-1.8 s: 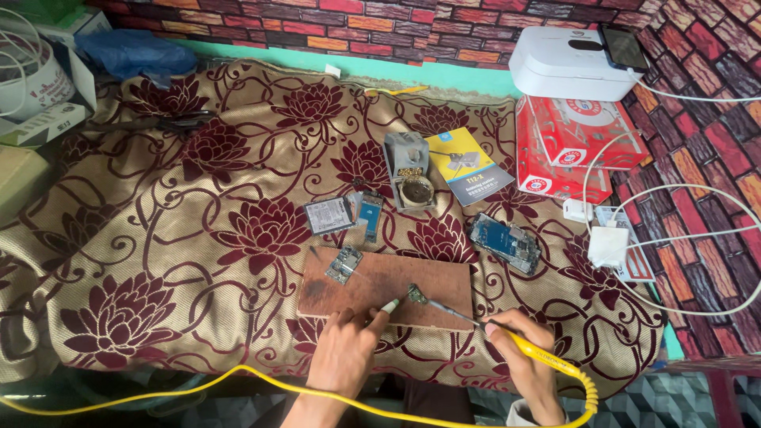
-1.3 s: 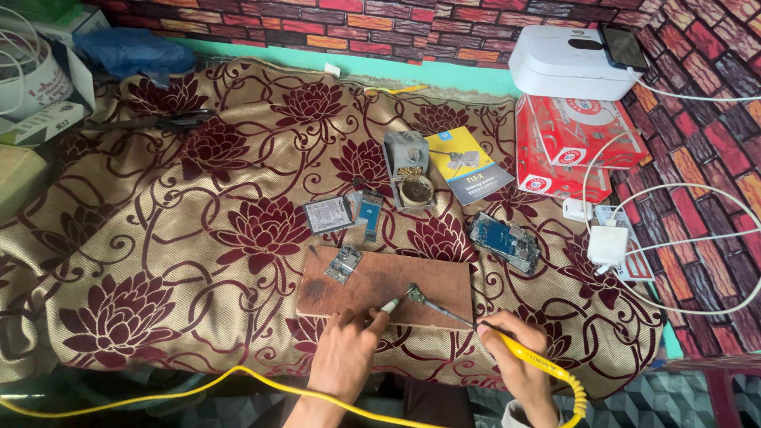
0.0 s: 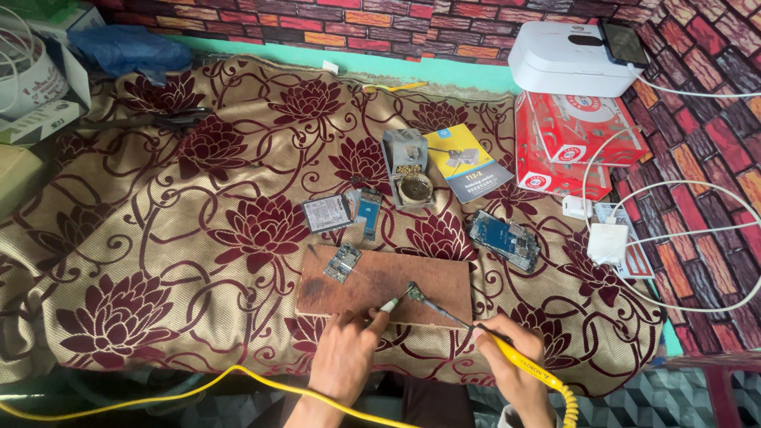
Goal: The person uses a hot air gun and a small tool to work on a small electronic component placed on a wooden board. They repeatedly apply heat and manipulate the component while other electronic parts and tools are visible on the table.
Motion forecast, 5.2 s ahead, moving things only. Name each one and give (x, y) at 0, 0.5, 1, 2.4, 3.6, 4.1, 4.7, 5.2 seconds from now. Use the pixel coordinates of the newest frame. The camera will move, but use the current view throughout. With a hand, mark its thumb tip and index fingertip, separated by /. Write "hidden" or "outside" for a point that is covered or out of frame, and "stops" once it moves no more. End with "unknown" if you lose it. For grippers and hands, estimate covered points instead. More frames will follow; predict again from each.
yellow soldering iron: (499, 344) (497, 345) (498, 345) (500, 349) (455, 382) (444, 384) (476, 377) (474, 357)
small white-capped screwdriver: (389, 306) (396, 309) (391, 293) (407, 281) (411, 277) stops
left hand: (367, 336)/(380, 308) (383, 325)/(383, 308) (391, 298)/(387, 286) (411, 284)/(411, 269) (416, 291)/(413, 282) stops
right hand: (481, 334)/(480, 335) (478, 334)/(478, 335) (478, 333)/(479, 335) (479, 334)/(480, 337) (443, 364)/(450, 369) (439, 370)/(445, 362) (463, 359)/(468, 358) (458, 343)/(461, 338)

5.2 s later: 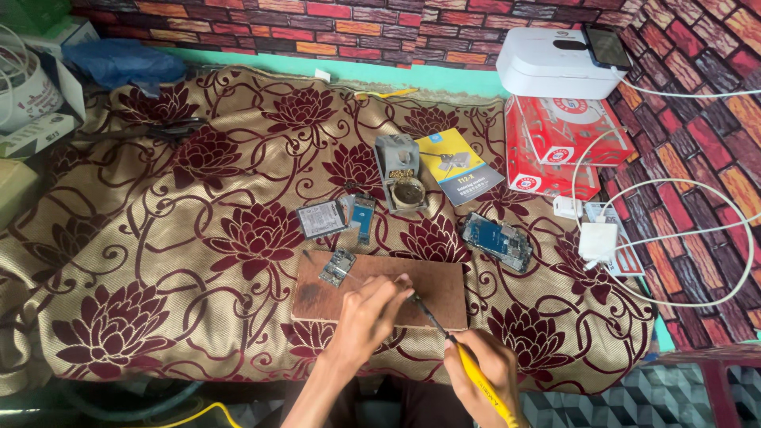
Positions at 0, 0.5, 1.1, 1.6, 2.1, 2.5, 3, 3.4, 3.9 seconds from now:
yellow soldering iron: (466, 358) (468, 360) (467, 361) (467, 362) (467, 361) (467, 361) (469, 364) (489, 363) (486, 364)
right hand: (450, 344)/(453, 339) (451, 345)/(454, 338) (451, 348)/(454, 346) (450, 348)/(454, 346) (449, 348)/(454, 348) (450, 349)/(455, 347) (452, 351)/(455, 350) (471, 348)/(473, 341) (468, 345)/(469, 342)

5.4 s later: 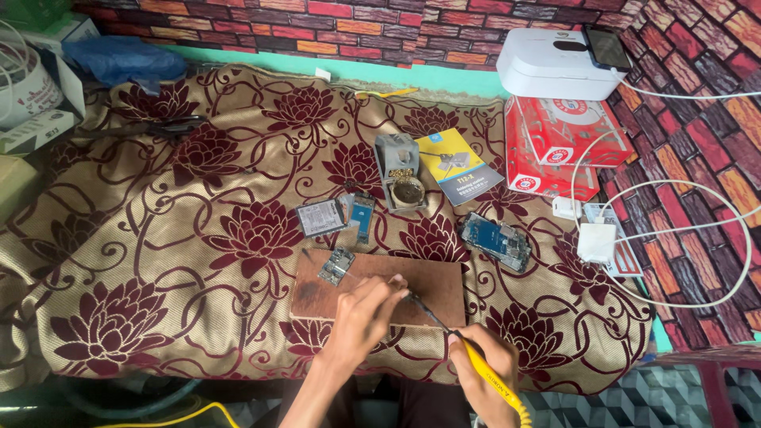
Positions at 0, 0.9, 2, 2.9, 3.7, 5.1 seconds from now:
yellow soldering iron: (473, 354) (471, 355) (472, 358) (473, 359) (475, 356) (477, 331)
small white-capped screwdriver: (398, 282) (398, 281) (398, 280) (396, 285) (399, 306) (400, 303)
left hand: (403, 295)/(399, 287) (402, 295)/(397, 290) (401, 294)/(399, 285) (401, 287)/(399, 278) (398, 316)/(401, 307) (398, 317)/(403, 307)
right hand: (455, 337)/(456, 337) (453, 340)/(456, 338) (453, 342)/(455, 339) (454, 344)/(458, 342) (456, 338)/(460, 342) (452, 322)/(459, 328)

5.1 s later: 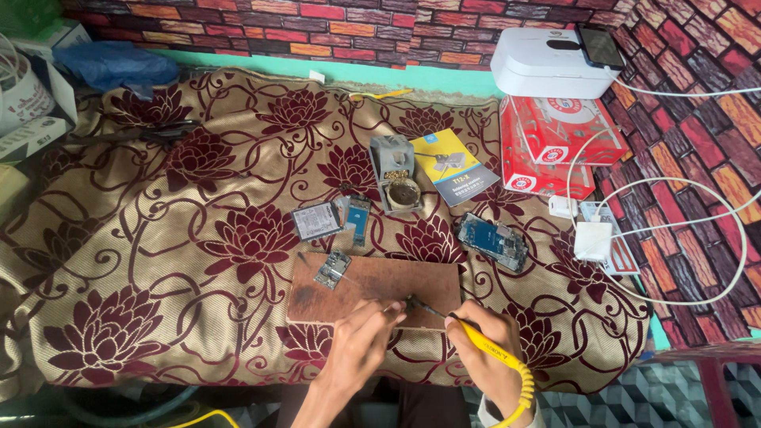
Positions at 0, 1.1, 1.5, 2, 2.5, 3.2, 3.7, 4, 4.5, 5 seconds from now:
small white-capped screwdriver: (396, 307) (403, 306) (403, 306) (395, 300) (393, 300) (396, 308) (404, 306) (415, 308) (403, 304) (402, 308)
left hand: (395, 320)/(399, 310) (405, 320)/(406, 313) (398, 321)/(405, 310) (399, 314)/(404, 299) (398, 315)/(402, 300) (403, 319)/(401, 311) (406, 318)/(410, 307) (406, 328)/(421, 309) (399, 317)/(408, 304) (406, 319)/(407, 313)

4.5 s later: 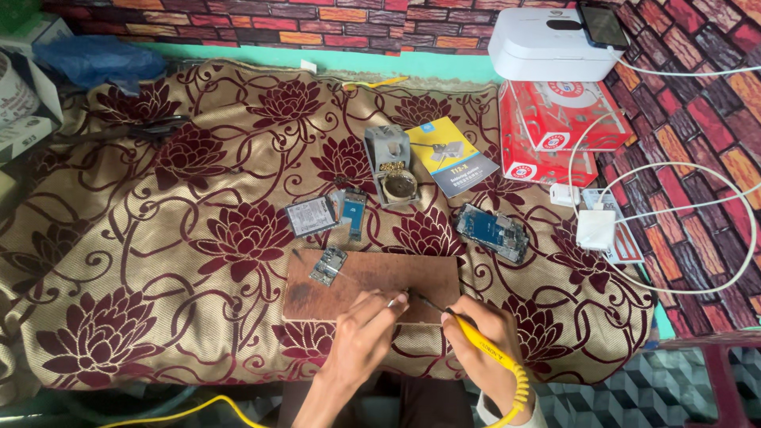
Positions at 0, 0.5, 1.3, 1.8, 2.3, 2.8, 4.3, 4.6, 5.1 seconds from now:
small white-capped screwdriver: (397, 300) (396, 304) (390, 294) (388, 296) (389, 301) (359, 304) (392, 307) (394, 305) (389, 297)
left hand: (393, 312)/(402, 299) (401, 314)/(401, 308) (389, 308)/(395, 294) (386, 309)/(396, 295) (391, 314)/(390, 305) (364, 301)/(360, 301) (399, 308)/(387, 302) (402, 307)/(389, 302) (398, 306)/(383, 289)
right hand: (447, 317)/(453, 321) (445, 316)/(450, 321) (459, 314)/(461, 319) (456, 313)/(458, 319) (451, 315)/(455, 320) (451, 318)/(456, 323) (458, 321)/(458, 327) stops

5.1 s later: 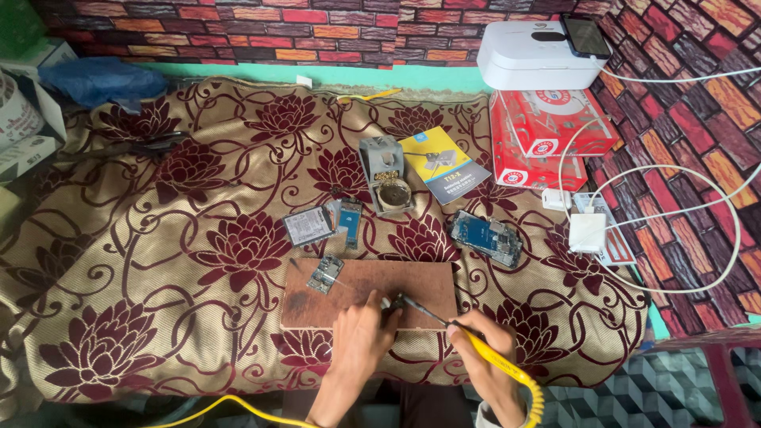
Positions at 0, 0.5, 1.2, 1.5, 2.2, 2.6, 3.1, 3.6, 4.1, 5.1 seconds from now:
yellow soldering iron: (477, 341) (495, 353) (483, 319) (487, 309) (489, 305) (484, 300) (479, 284) (475, 277) (495, 284) (494, 300)
small white-capped screwdriver: (385, 303) (385, 306) (384, 301) (383, 299) (383, 300) (383, 301) (383, 302) (382, 302) (381, 306) (348, 285)
left hand: (394, 311)/(379, 296) (385, 316)/(386, 300) (381, 314)/(388, 299) (388, 308)/(387, 297) (390, 310)/(388, 298) (391, 309)/(388, 301) (389, 310)/(388, 299) (389, 309)/(387, 299) (386, 317)/(388, 300) (352, 275)/(363, 268)
right hand: (456, 328)/(453, 330) (475, 339)/(473, 331) (457, 314)/(456, 313) (461, 305)/(457, 302) (465, 297)/(463, 304) (459, 294)/(460, 303) (455, 283)/(456, 290) (453, 278)/(453, 284) (474, 282)/(466, 289) (472, 295)/(463, 297)

